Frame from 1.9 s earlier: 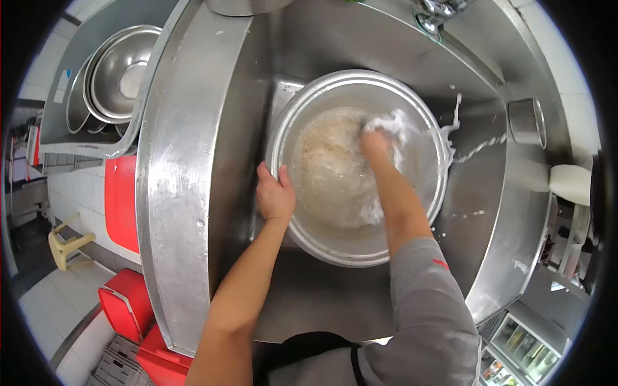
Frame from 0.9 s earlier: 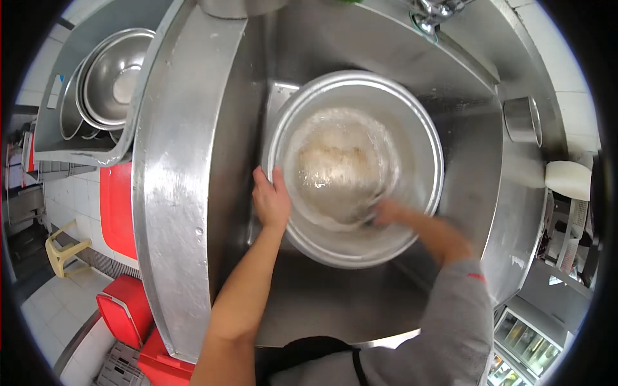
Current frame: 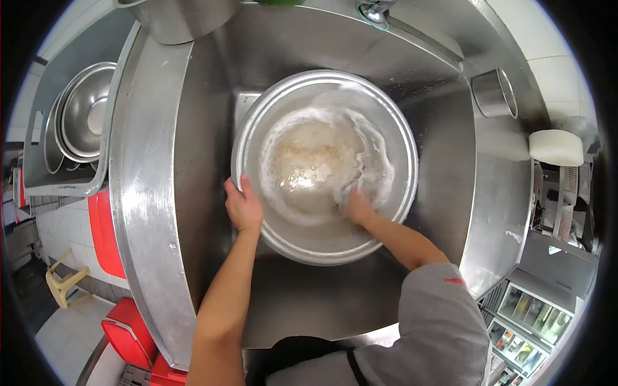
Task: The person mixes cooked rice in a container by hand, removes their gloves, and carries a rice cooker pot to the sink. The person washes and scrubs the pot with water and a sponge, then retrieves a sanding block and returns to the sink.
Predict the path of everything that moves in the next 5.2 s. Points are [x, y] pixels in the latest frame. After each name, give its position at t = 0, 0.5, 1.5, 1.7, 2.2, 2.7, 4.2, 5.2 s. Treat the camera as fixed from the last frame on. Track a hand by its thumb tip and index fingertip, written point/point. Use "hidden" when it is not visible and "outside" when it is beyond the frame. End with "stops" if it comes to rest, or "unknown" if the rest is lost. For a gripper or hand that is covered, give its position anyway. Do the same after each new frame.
gray scrubbing sponge: [350, 197] [359, 164] [310, 120] [275, 174] [285, 144] [282, 150] [287, 156] [354, 144]
right hand: [353, 182]/[361, 165] [358, 185]/[360, 162] [290, 131]/[310, 114] [270, 191]/[268, 173] [268, 162]/[269, 153] [271, 166]/[268, 150] [274, 175]/[272, 162] [338, 151]/[353, 137]

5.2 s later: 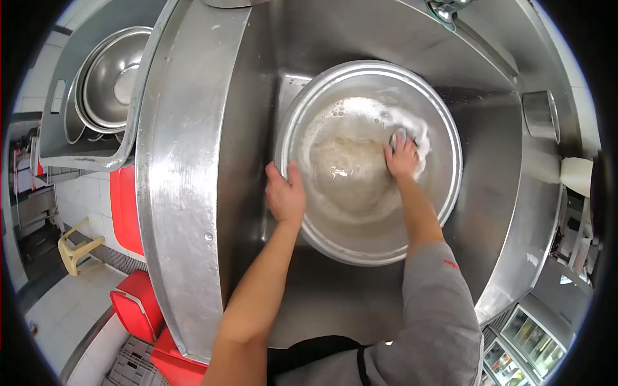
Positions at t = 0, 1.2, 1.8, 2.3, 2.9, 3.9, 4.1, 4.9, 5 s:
large metal rice cooker pot: [369, 162] [371, 164] [375, 162] [422, 150] [361, 176] [391, 187] stops
gray scrubbing sponge: [400, 142] hidden [469, 150] [456, 296] [433, 193] [377, 232] [436, 178] [415, 214] [409, 158]
left hand: [292, 164]/[274, 163] [291, 168]/[286, 170] [284, 169]/[276, 177] [288, 125]/[302, 125] [276, 175]/[274, 179] [328, 147]/[317, 125] [476, 44]/outside [415, 203]/[428, 167] [396, 153]/[418, 113]
right hand: [384, 147]/[399, 134] [358, 75]/[359, 62] [461, 156]/[476, 139] [458, 288]/[465, 284] [428, 193]/[444, 176] [375, 246]/[365, 231] [423, 191]/[434, 171] [445, 210]/[427, 195] [446, 234]/[440, 213]

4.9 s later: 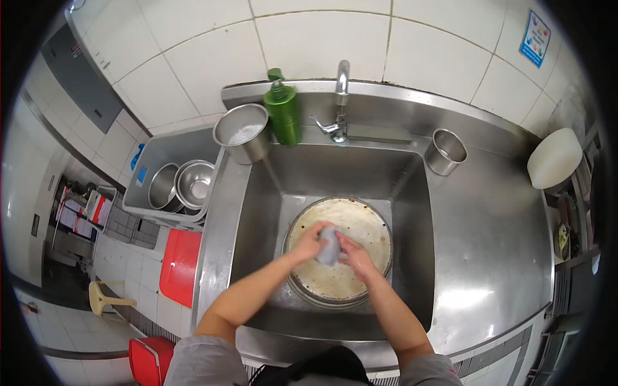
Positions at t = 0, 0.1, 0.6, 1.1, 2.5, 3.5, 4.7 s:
gray scrubbing sponge: [328, 246] [302, 213] hidden hidden hidden hidden hidden
left hand: [326, 240]/[330, 221] [296, 212]/[300, 195] [315, 197]/[324, 175] [401, 379]/[419, 372] [392, 355]/[396, 348] outside [538, 333]/[536, 335]
right hand: [343, 239]/[337, 237] [344, 251]/[343, 243] outside outside outside [526, 362]/[522, 362] outside

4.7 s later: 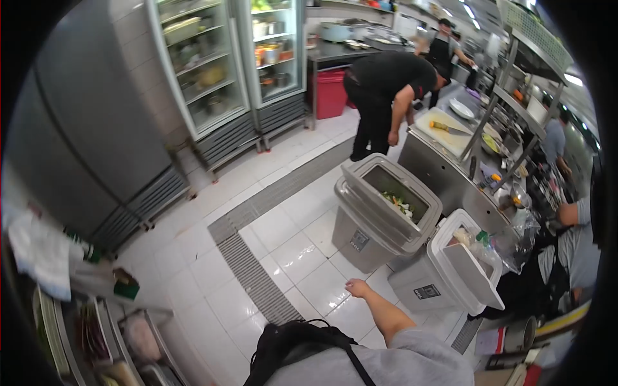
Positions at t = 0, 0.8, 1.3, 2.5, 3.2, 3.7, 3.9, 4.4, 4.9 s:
left hand: [213, 374]/[216, 376] [206, 142]/[206, 149] [228, 97]/[227, 103] [339, 43]/[338, 45] [383, 47]/[382, 48] [414, 50]/[414, 51] [421, 53]/[420, 53] [444, 58]/[443, 59] [442, 58]/[442, 59]
right hand: [346, 289]/[346, 284] [298, 115]/[298, 117] [307, 85]/[308, 87] [379, 87]/[381, 90] [417, 81]/[417, 84] [423, 98]/[421, 98] [442, 92]/[442, 94] [449, 93]/[448, 93] [465, 83]/[465, 84]

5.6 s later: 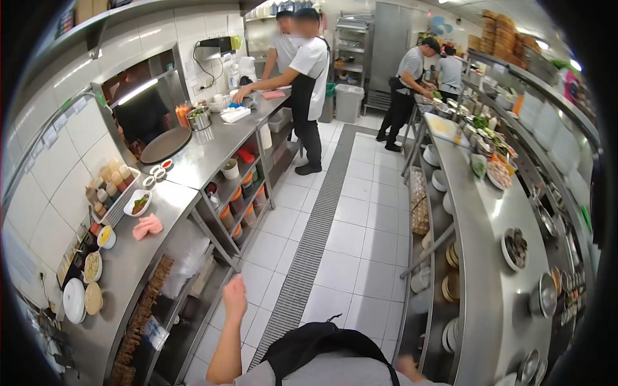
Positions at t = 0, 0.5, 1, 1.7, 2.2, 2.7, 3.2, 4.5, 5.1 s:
black sanding block: hidden hidden hidden hidden hidden hidden hidden [349, 78] [334, 70]
left hand: [239, 277]/[242, 291] [323, 145]/[322, 151] [341, 112]/[341, 115] [352, 84]/[352, 87] [337, 76]/[338, 79] [332, 75]/[334, 76] [337, 81]/[338, 81] [339, 78]/[340, 79] [335, 70]/[335, 71]
right hand: [397, 356]/[399, 358] [401, 261]/[403, 263] [409, 162]/[409, 165] [404, 145]/[405, 146] [367, 95]/[368, 97] [353, 78]/[353, 79] [352, 81]/[352, 82] [351, 76]/[350, 77] [333, 69]/[330, 70]

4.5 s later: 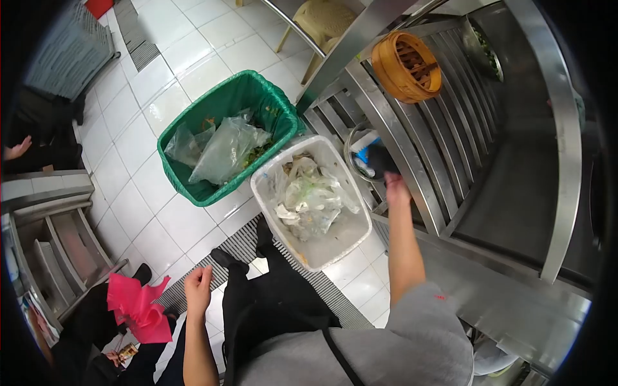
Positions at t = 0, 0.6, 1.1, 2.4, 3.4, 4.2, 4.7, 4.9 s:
black sanding block: [381, 160] [142, 302] [119, 364] [114, 385] [93, 381] outside hidden hidden
left hand: [210, 267]/[212, 280] [144, 322]/[144, 314] outside outside outside unknown
right hand: [397, 167]/[394, 162] [145, 279]/[137, 256] [119, 364]/[117, 356] outside/[113, 382] [94, 383]/[92, 380] outside unknown

